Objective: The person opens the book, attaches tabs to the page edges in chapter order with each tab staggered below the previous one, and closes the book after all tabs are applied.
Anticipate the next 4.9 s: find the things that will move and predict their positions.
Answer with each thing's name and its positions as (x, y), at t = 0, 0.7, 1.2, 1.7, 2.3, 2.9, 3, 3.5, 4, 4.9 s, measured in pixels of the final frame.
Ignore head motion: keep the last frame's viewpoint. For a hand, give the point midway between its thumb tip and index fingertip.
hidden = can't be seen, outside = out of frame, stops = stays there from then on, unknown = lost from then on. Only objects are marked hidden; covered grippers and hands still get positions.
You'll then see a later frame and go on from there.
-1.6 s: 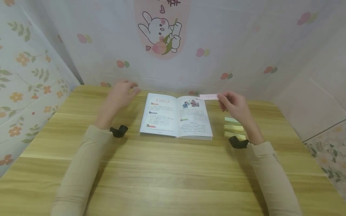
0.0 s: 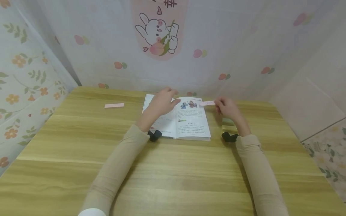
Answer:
left hand: (181, 97) (192, 100) (194, 102) (197, 105) (200, 106) (199, 108) stops
right hand: (218, 103) (217, 104) (215, 104) (215, 105) (215, 106) (213, 107) (214, 107) (216, 103) (206, 106) (205, 110)

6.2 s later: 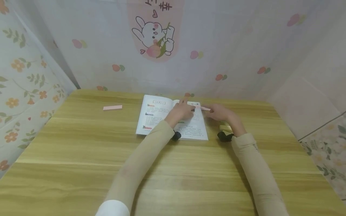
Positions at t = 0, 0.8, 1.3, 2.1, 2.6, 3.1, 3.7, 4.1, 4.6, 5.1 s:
left hand: (196, 109) (191, 105) (187, 109) (174, 116) (166, 121) (161, 127) (159, 130) stops
right hand: (205, 109) (205, 109) (204, 112) (201, 126) (200, 132) (200, 131) (200, 132) stops

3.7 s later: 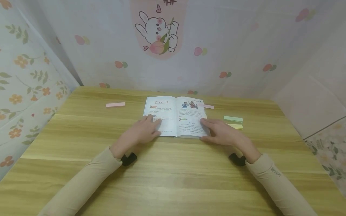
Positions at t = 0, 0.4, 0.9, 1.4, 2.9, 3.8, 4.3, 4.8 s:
pink sticky tab: (207, 106) (207, 106) (207, 108) (207, 109) (205, 88) (195, 79) (185, 79) (177, 80)
right hand: (203, 130) (202, 130) (202, 131) (201, 129) (205, 114) (201, 111) (197, 110) (190, 109)

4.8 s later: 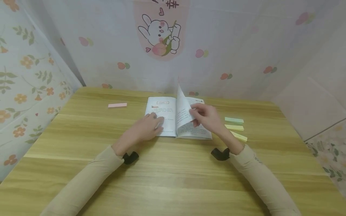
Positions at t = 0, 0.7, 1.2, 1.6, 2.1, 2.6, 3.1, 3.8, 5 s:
pink sticky tab: (179, 81) (178, 82) (174, 76) (166, 77) (158, 80) (152, 85) (146, 92) (143, 101) (142, 103)
left hand: (165, 124) (174, 105) (175, 101) (172, 104) (164, 105) (160, 109) (156, 113) (154, 121) (157, 123)
right hand: (191, 110) (184, 106) (178, 107) (174, 114) (173, 121) (172, 123) (173, 124) (173, 126) (172, 128)

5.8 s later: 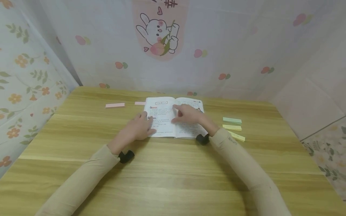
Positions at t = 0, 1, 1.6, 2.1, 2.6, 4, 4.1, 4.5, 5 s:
right hand: (174, 113) (172, 104) (171, 106) (171, 109) (171, 113) (172, 126) stops

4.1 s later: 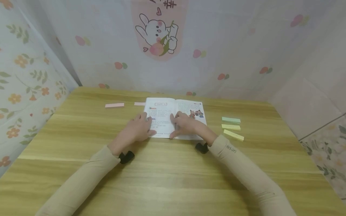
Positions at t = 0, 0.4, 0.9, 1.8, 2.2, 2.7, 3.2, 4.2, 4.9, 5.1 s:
right hand: (171, 126) (171, 128) (172, 127) (172, 128) (175, 123) (184, 114) (194, 111) (215, 104) (227, 105) (229, 107)

